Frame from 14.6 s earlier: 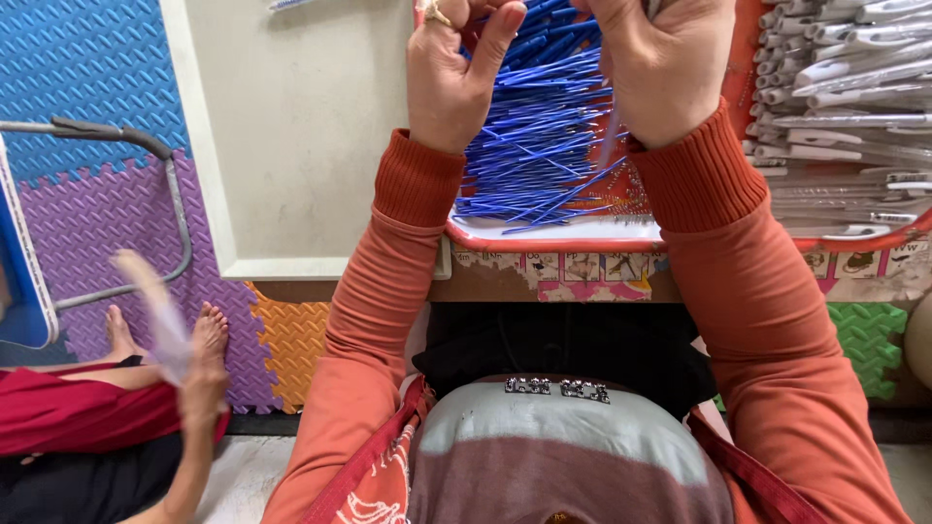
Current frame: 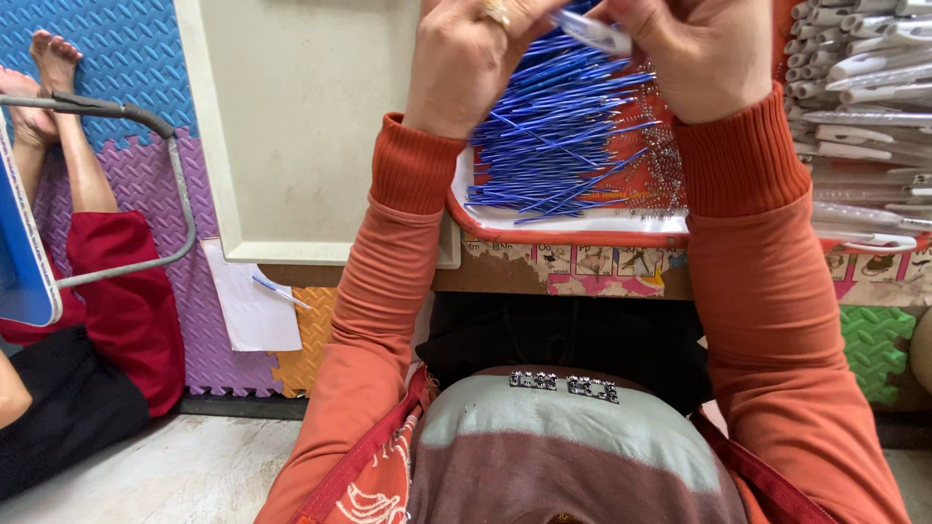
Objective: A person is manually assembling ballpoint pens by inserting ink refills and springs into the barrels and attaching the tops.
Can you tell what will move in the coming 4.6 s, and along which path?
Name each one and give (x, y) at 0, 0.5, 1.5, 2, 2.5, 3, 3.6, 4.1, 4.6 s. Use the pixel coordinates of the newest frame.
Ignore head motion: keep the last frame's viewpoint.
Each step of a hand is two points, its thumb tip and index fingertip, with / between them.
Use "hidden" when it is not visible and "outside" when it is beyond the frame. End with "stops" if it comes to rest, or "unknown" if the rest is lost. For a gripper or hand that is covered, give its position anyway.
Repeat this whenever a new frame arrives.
white and clear pen barrel: (587, 29) hidden hidden hidden hidden hidden (571, 9) (575, 10) hidden
left hand: (550, 18)/outside outside (521, 10)/outside (525, 14)/outside (526, 12)/outside (541, 30)/(534, 21) (546, 40)/outside (548, 41)/outside (531, 16)/(534, 1)
right hand: outside/(603, 26) outside/(711, 20) (647, 20)/(657, 27) (654, 13)/(697, 34) (667, 35)/(667, 38) (686, 8)/(680, 19) outside/(648, 19) unknown

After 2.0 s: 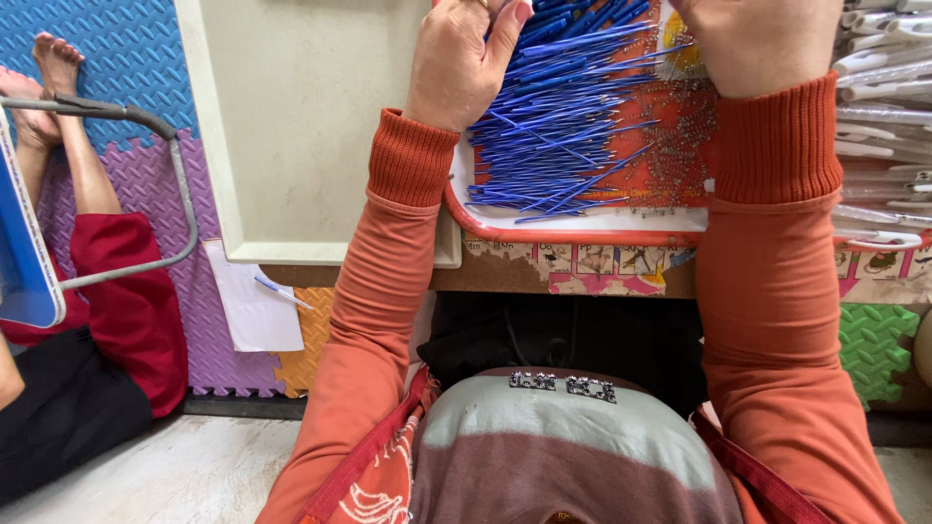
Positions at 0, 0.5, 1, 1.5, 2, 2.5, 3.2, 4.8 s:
left hand: (523, 14)/outside (523, 12)/outside (539, 29)/(532, 20) (544, 39)/outside (546, 40)/outside (529, 15)/(532, 0) (521, 5)/outside (543, 34)/outside
right hand: (652, 12)/(695, 32) (665, 33)/(665, 36) (684, 6)/(678, 18) outside/(646, 17) unknown

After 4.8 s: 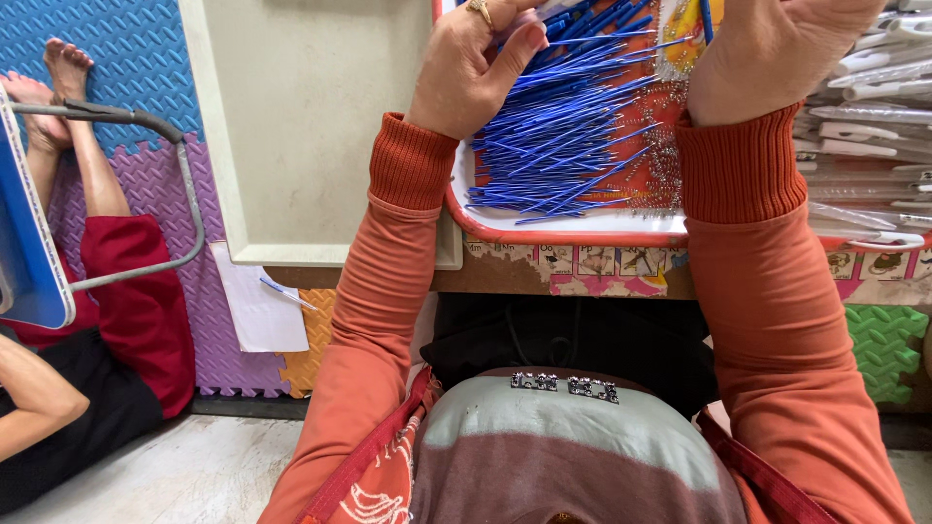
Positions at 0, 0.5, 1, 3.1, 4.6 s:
left hand: (542, 37)/outside (541, 35)/(546, 25) (524, 18)/(532, 12) (543, 35)/outside (549, 30)/(552, 52)

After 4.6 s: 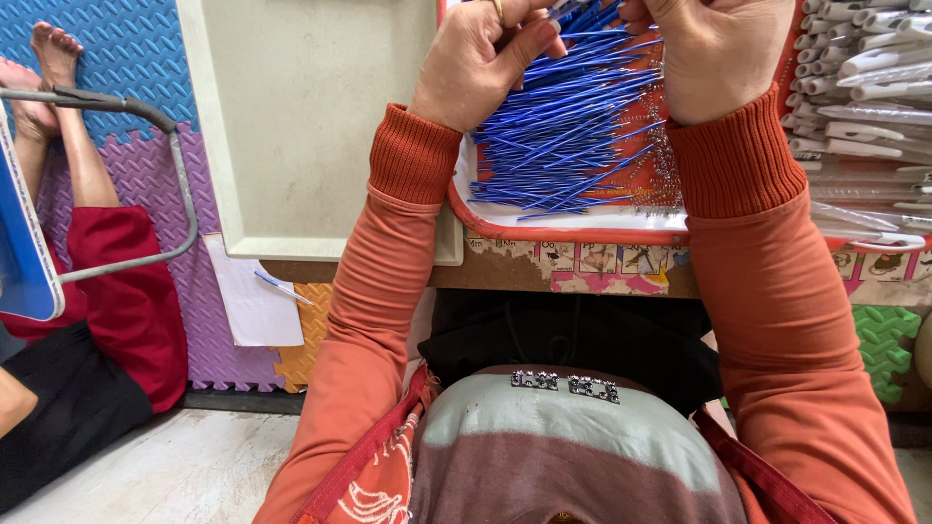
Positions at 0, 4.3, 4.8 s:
white and clear pen barrel: (559, 9) outside outside
left hand: (555, 25)/(557, 47) outside outside
right hand: outside/(638, 1) outside unknown

